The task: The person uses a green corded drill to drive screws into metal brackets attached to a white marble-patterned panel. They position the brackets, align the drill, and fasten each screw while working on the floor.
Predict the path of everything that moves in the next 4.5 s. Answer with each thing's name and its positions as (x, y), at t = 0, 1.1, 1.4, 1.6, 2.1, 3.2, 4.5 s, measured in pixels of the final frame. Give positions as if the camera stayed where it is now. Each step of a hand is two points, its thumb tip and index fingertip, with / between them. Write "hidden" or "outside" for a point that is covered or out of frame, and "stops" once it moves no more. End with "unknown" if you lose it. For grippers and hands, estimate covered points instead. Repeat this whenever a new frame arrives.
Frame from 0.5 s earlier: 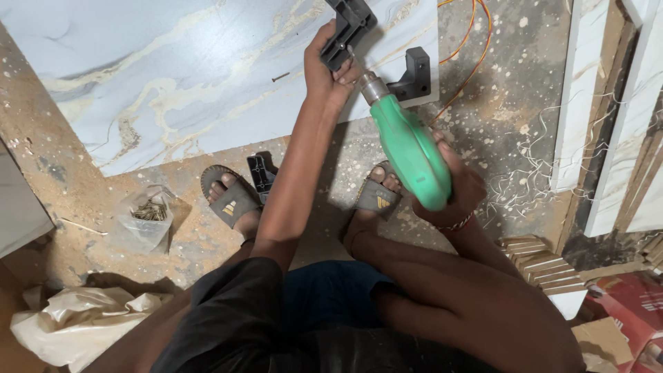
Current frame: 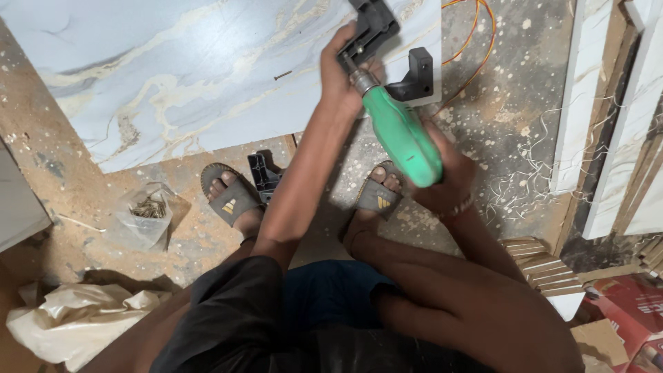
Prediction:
green corded drill: (400, 135) (359, 40) stops
black L-shaped bracket: (371, 29) (438, 55) (444, 61) (444, 61) (463, 45) (421, 70) (291, 4)
small bunch of screws: hidden hidden hidden hidden hidden (303, 58) (283, 25)
left hand: (346, 27)/(356, 50) (418, 76)/(396, 50) (426, 82)/(397, 60) (426, 85)/(396, 64) (329, 55)/(336, 64) (296, 49)/(305, 53) (292, 18)/(276, 24)
right hand: (410, 159)/(433, 129) (429, 86)/(438, 62) (431, 92)/(437, 60) (432, 92)/(443, 58) (458, 66)/(461, 63) (425, 86)/(424, 79) (329, 15)/outside

